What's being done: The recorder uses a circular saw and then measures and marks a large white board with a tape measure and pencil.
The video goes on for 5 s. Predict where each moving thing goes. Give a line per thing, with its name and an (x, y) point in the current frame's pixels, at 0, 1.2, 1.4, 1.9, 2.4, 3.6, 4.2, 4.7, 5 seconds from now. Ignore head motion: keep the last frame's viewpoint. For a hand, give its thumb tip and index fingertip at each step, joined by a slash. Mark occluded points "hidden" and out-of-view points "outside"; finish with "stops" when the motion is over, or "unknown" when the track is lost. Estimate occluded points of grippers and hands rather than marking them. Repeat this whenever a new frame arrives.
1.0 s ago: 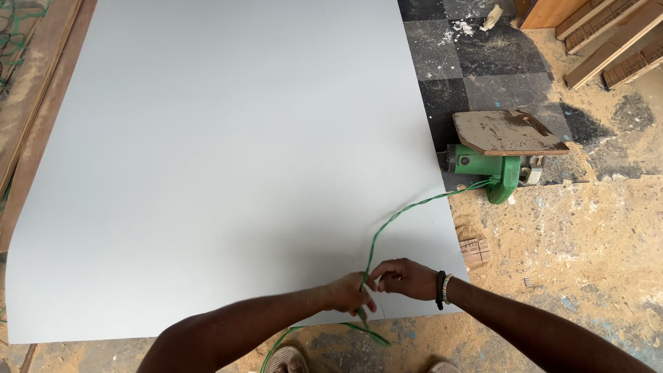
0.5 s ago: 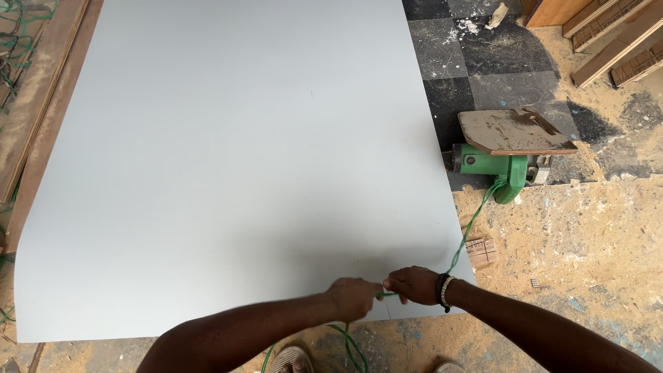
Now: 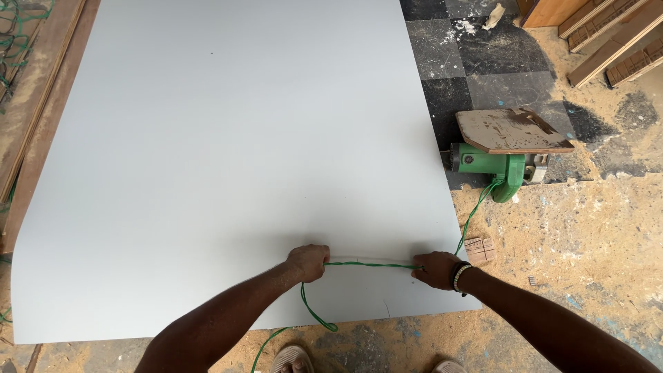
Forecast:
left hand: (318, 270)/(323, 264) (327, 278)/(322, 269) stops

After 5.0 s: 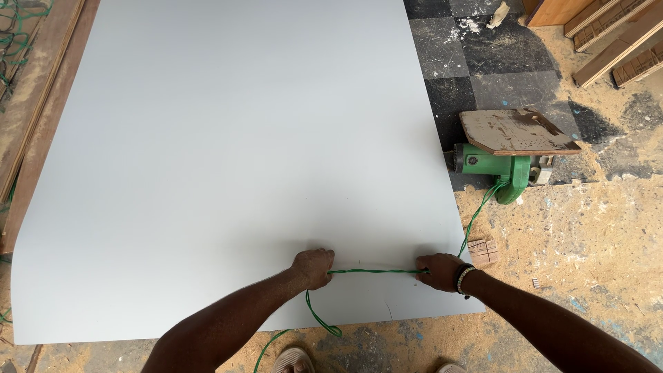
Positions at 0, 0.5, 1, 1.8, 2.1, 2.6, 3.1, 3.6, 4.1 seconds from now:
green twisted power cord: (373, 270) (373, 271) (373, 271) (378, 258) (379, 258) (378, 258) (374, 258) (375, 257) (380, 251)
left hand: (330, 278)/(323, 268) (329, 278)/(322, 268) (329, 278)/(323, 269) (326, 264)/(330, 255) (328, 265)/(330, 255) (328, 266)/(330, 258) (329, 266)/(330, 258) (332, 264)/(332, 259) (338, 255)/(327, 254)
right hand: (418, 277)/(425, 275) (418, 277)/(426, 276) (418, 277)/(427, 276) (397, 234)/(399, 216) (420, 181)/(391, 186) (412, 194)/(386, 211) (387, 256)/(389, 241) (385, 250)/(386, 220) (360, 195)/(375, 157)

